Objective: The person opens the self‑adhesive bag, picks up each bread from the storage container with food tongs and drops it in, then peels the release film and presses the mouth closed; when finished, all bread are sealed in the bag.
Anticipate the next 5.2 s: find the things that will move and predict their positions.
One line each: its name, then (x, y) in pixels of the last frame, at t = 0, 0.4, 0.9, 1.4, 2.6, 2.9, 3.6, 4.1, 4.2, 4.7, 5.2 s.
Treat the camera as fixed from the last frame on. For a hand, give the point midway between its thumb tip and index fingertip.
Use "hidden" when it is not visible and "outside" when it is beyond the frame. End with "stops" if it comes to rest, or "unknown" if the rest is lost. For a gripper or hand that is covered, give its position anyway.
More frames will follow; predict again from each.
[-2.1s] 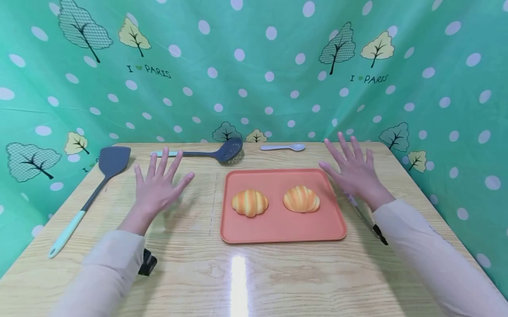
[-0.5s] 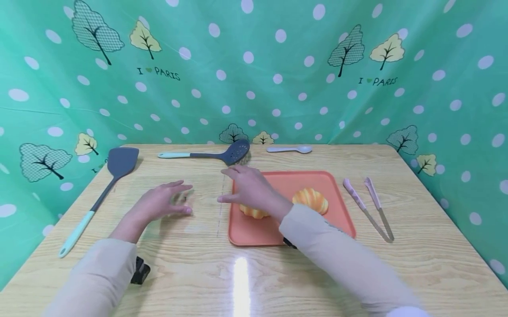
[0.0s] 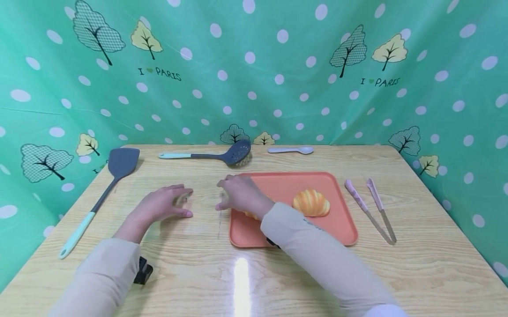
left hand: (188, 204) (185, 204) (185, 205) (186, 203) (183, 202) (182, 202) (179, 195) (176, 194) (176, 194) (173, 188) (170, 182)
right hand: (212, 198) (209, 206) (216, 211) stops

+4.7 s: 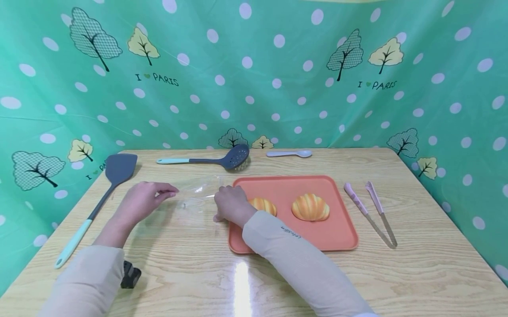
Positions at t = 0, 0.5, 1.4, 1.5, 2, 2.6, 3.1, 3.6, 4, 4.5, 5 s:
left hand: (171, 194) (168, 188) (166, 185) (166, 186) (166, 185) (169, 188) stops
right hand: (215, 217) (216, 217) (216, 217) (216, 217) (219, 218) (221, 217) (217, 197) (242, 182) (280, 170) (329, 170) (359, 177)

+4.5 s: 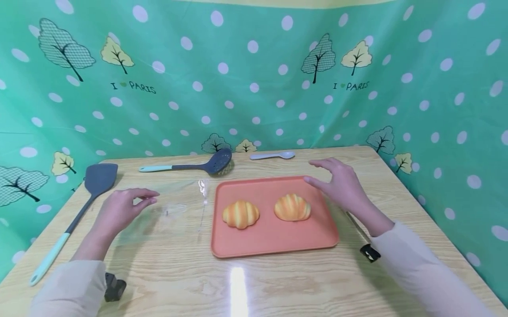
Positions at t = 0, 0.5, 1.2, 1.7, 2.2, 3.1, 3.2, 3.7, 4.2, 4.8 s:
pink-tipped food tongs: (356, 222) (356, 222) (356, 222) (350, 205) (350, 203) (354, 195) (354, 193) (353, 183) (343, 179) (330, 185)
right hand: (306, 171) (336, 176) (351, 193) (349, 199) (348, 204) (352, 193) (352, 189) (348, 189) (337, 183) (320, 194)

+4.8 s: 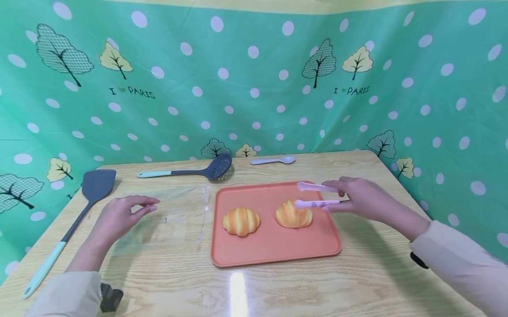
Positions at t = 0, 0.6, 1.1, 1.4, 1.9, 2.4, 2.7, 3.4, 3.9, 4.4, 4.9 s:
pink-tipped food tongs: (337, 196) (331, 202) (330, 202) (329, 200) (327, 201) (329, 202) (332, 202) (311, 186) (277, 183) (244, 187) (222, 189)
striped croissant bread: (294, 214) (294, 214) (294, 214) (294, 214) (294, 214) (294, 213) (295, 211) (272, 193) (240, 193) (211, 199) (193, 203)
right hand: (322, 200) (317, 207) (317, 209) (315, 208) (314, 208) (316, 208) (318, 208) (301, 191) (263, 188) (230, 192) (209, 194)

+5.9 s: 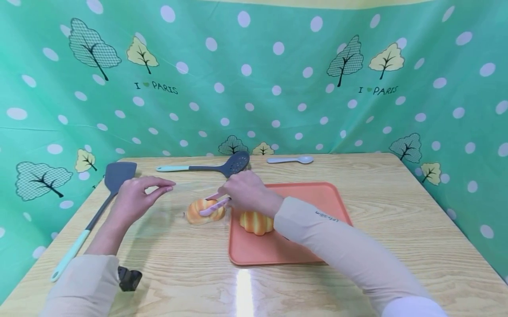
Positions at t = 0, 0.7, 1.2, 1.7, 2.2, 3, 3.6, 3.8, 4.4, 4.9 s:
pink-tipped food tongs: (226, 198) (225, 198) (221, 196) (210, 197) (203, 201) (206, 199) (230, 191) (240, 190) (276, 191) (296, 202)
striped croissant bread: (205, 210) (206, 211) (194, 208) (182, 211) (174, 215) (171, 222) stops
right hand: (220, 203) (220, 203) (210, 200) (199, 202) (192, 205) (195, 204) (219, 196) (229, 195) (264, 195) (284, 205)

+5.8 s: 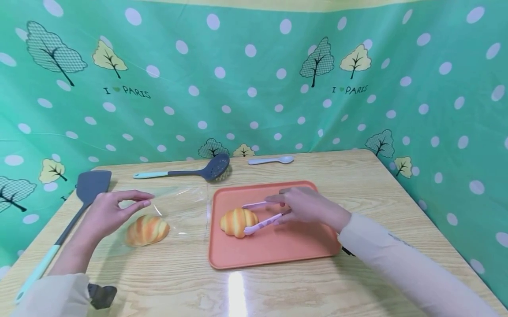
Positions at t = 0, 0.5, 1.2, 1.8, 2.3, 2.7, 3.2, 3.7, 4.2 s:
pink-tipped food tongs: (279, 210) (276, 210) (276, 212) (250, 197) (232, 191) (237, 189) (231, 189) (213, 198) (214, 198)
striped croissant bread: (239, 223) (239, 223) (238, 223) (207, 208) (187, 202) (191, 200) (185, 201) (175, 210) (179, 212)
left hand: (145, 202) (147, 202) (146, 201) (144, 202) (140, 200) (141, 199) (143, 199) (144, 200) (138, 195)
right hand: (267, 215) (265, 214) (264, 217) (238, 201) (217, 197) (224, 194) (217, 195) (203, 201) (207, 203)

